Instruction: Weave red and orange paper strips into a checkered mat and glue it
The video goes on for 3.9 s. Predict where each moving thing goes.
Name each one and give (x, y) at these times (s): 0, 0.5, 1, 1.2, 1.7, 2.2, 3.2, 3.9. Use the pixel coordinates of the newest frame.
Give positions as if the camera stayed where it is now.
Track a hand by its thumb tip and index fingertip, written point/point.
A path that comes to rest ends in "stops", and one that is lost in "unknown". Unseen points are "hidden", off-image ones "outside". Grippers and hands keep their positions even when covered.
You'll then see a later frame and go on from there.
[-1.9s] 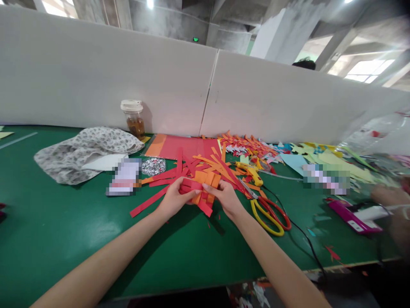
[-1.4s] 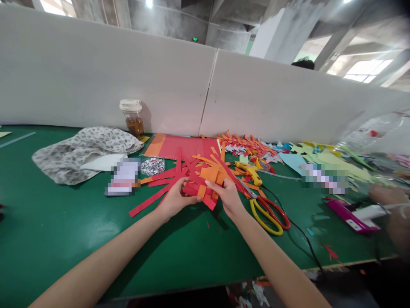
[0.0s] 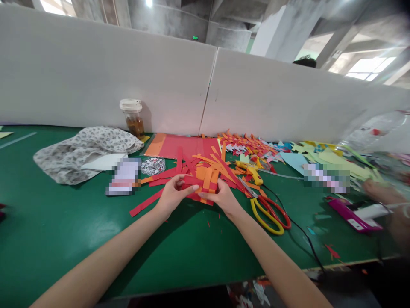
red and orange woven paper mat: (203, 184) (203, 196) (201, 196) (202, 194) (206, 179) (201, 187) (207, 211) (207, 200)
left hand: (197, 185)/(191, 179) (200, 188)/(198, 189) (197, 185)/(195, 187) (193, 179)/(192, 180) (199, 191)/(191, 170) (197, 183)/(193, 186) (205, 199)/(198, 206) (203, 197)/(195, 202)
right hand: (199, 194)/(201, 179) (204, 185)/(208, 174) (204, 186)/(207, 174) (204, 187)/(208, 174) (215, 175)/(224, 169) (206, 182)/(211, 171) (204, 187)/(206, 185) (209, 187)/(210, 175)

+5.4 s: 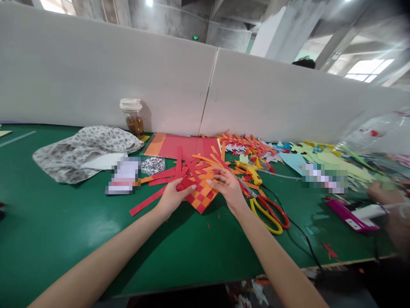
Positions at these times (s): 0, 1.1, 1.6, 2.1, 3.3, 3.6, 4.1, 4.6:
red and orange woven paper mat: (201, 190) (196, 183) (196, 184) (197, 187) (191, 209) (192, 208) (192, 207) (192, 204)
left hand: (198, 184)/(196, 182) (194, 186)/(186, 176) (194, 187)/(188, 177) (193, 187)/(188, 178) (196, 186)/(193, 189) (197, 187)/(193, 190) (195, 184)/(192, 187) (195, 184)/(192, 186)
right hand: (208, 182)/(213, 170) (215, 186)/(211, 187) (215, 187)/(207, 188) (214, 189)/(207, 191) (210, 196)/(202, 196) (211, 197)/(203, 200) (202, 196)/(203, 195) (201, 195)/(203, 196)

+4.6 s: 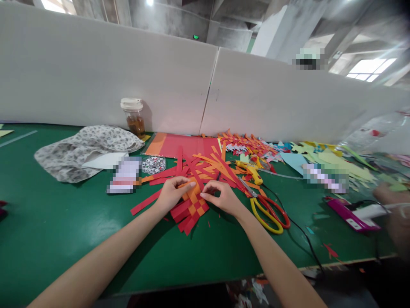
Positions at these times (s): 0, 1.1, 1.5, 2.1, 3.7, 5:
red and orange woven paper mat: (193, 204) (198, 188) (199, 185) (196, 199) (202, 187) (199, 192)
left hand: (196, 184)/(193, 186) (196, 182)/(190, 175) (193, 180)/(186, 169) (197, 186)/(194, 180) (196, 183)/(188, 177) (197, 182)/(193, 185)
right hand: (201, 194)/(204, 195) (206, 184)/(207, 185) (209, 182)/(210, 183) (200, 195)/(198, 191) (208, 180)/(206, 179) (202, 190)/(203, 189)

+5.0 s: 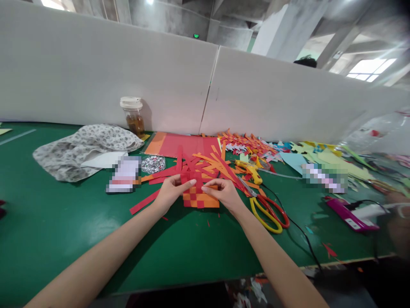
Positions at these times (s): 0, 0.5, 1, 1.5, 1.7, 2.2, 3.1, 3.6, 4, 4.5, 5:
left hand: (196, 182)/(192, 184) (197, 184)/(195, 183) (196, 181)/(193, 180) (198, 187)/(195, 187) (199, 187)/(195, 186) (196, 184)/(194, 183) (197, 184)/(194, 185) (201, 190)/(197, 190) (199, 189)/(197, 190) (199, 190)/(195, 188) (196, 185)/(191, 183)
right hand: (202, 189)/(203, 188) (200, 191)/(201, 190) (200, 194)/(201, 183) (203, 190)/(205, 179) (205, 186)/(207, 177) (204, 190)/(208, 174) (203, 186)/(206, 176) (202, 189)/(204, 182) (203, 188)/(205, 186) (205, 183)/(209, 176) (204, 188)/(209, 173)

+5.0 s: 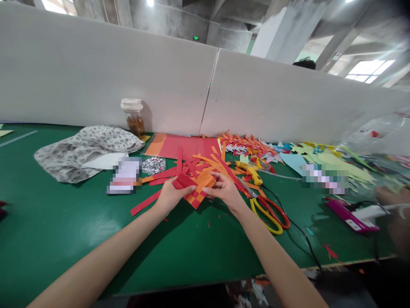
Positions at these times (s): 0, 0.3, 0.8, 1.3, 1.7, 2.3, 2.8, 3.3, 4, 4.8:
red and orange woven paper mat: (195, 187) (196, 188) (202, 175) (199, 178) (197, 178) (196, 179) (194, 185) (193, 188) (194, 191) (195, 192)
left hand: (196, 186)/(191, 184) (196, 187)/(191, 185) (200, 190)/(191, 175) (196, 187)/(187, 171) (199, 192)/(183, 164) (196, 191)/(184, 163) (193, 178)/(189, 172) (196, 184)/(193, 178) (198, 185)/(196, 182) (199, 188)/(198, 185)
right hand: (204, 189)/(209, 174) (202, 194)/(206, 176) (210, 179)/(213, 175) (201, 189)/(203, 180) (201, 189)/(202, 180) (198, 192)/(199, 182) (198, 196)/(198, 186) (208, 179)/(208, 175) (200, 190)/(201, 184) (199, 191)/(200, 189)

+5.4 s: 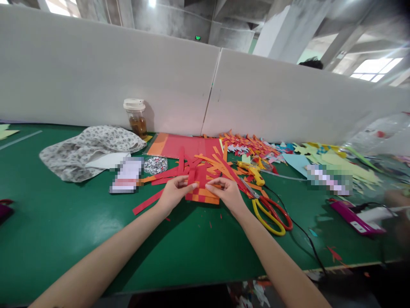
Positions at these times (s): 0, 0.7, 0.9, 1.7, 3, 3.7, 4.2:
red and orange woven paper mat: (201, 188) (207, 204) (208, 206) (209, 211) (204, 199) (198, 191) (197, 191)
left hand: (199, 185)/(195, 179) (203, 199)/(198, 197) (204, 202)/(198, 197) (205, 202)/(201, 200) (204, 195)/(204, 189) (202, 188)/(199, 183) (201, 187)/(199, 184)
right hand: (205, 186)/(207, 186) (206, 187)/(210, 175) (205, 190)/(208, 177) (205, 187)/(210, 175) (206, 189)/(210, 175) (205, 190)/(209, 175) (204, 190)/(207, 176)

